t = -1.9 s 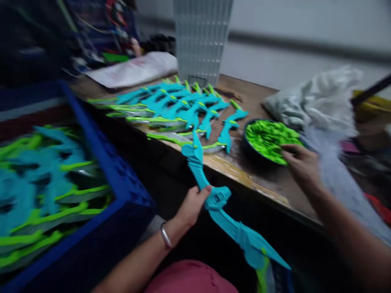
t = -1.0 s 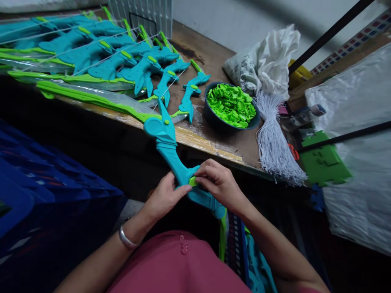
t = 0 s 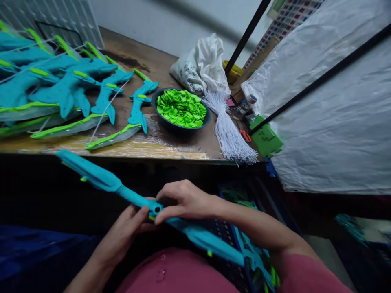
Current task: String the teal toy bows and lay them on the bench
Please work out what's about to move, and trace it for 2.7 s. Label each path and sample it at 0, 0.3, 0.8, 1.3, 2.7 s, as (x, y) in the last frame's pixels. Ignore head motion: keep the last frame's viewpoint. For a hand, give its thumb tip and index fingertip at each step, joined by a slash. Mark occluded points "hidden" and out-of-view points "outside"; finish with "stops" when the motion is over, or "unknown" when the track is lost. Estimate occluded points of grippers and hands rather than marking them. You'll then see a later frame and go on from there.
teal toy bow with green tips: (154, 209) (149, 217) (143, 214) (150, 220) (165, 219)
small green plastic cap: (152, 216) (152, 210) (142, 218) (151, 223) (168, 227)
white bowstring: hidden hidden hidden (218, 138) (198, 175)
left hand: (150, 205)/(155, 200) (143, 200)/(151, 204) (138, 198)/(140, 195) (150, 205)/(150, 196) (173, 212)/(174, 202)
right hand: (157, 218)/(159, 204) (212, 148)/(213, 148) (220, 148)/(224, 148) (224, 150)/(225, 149) (177, 239)/(168, 245)

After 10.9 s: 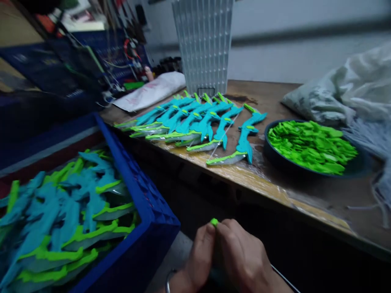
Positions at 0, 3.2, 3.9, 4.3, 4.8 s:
teal toy bow with green tips: (215, 265) (209, 292) outside outside outside
white bowstring: (283, 278) hidden outside outside outside
left hand: (211, 223)/(221, 237) (213, 232)/(213, 233) (221, 227)/(222, 234) stops

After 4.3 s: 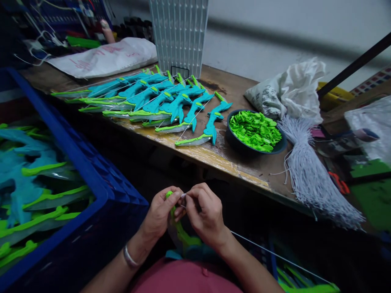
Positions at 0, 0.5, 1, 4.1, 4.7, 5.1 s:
teal toy bow with green tips: hidden hidden hidden (243, 160) (217, 157) (212, 152)
white bowstring: (269, 252) (271, 254) (200, 210) hidden hidden hidden
left hand: (183, 191)/(181, 201) (181, 192)/(181, 201) (193, 191)/(190, 200) (210, 247)/(214, 215) (223, 165)/(217, 160) (217, 154)/(214, 157)
right hand: (189, 196)/(186, 201) (183, 201)/(181, 198) (209, 210)/(206, 220) (244, 208)/(235, 190) (243, 181)/(240, 180) (250, 138)/(254, 138)

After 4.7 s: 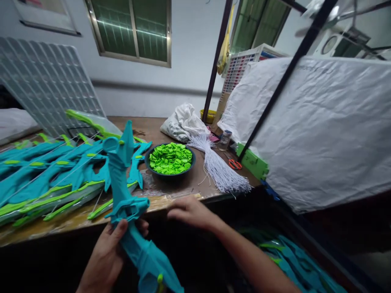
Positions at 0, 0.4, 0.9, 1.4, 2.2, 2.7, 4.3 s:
teal toy bow with green tips: (127, 212) (129, 205) (139, 204) (136, 212) (134, 220) (134, 226) (87, 224)
small green plastic cap: hidden hidden (159, 174) (136, 213) (141, 219) (139, 226) hidden
left hand: (132, 218)/(135, 212) (131, 206)/(135, 208) (137, 208)/(142, 208) (137, 219)/(142, 212) (137, 224)/(139, 220) (138, 227)/(137, 225) (57, 217)/(109, 201)
right hand: (167, 214)/(167, 213) (173, 165)/(176, 163) (158, 170)/(157, 171) (142, 208)/(135, 212) (142, 218)/(140, 201) (138, 226)/(145, 219) (170, 163)/(174, 165)

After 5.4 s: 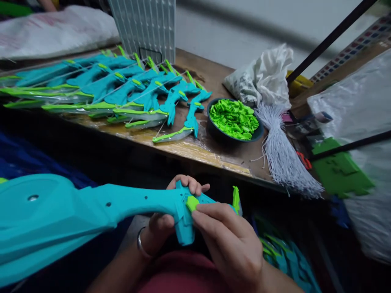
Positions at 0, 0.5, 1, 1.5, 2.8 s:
teal toy bow with green tips: (183, 207) (188, 211) (193, 209) (194, 200) (197, 218)
small green plastic cap: (192, 203) (194, 207) (198, 206) (199, 199) (195, 224)
left hand: (170, 220)/(185, 187) (170, 237)/(185, 195) (173, 228)/(187, 192) (180, 198)/(196, 188) (194, 211)/(205, 195)
right hand: (201, 227)/(189, 219) (205, 232)/(191, 221) (200, 230)/(197, 209) (193, 216)/(195, 205) (220, 192)/(217, 191)

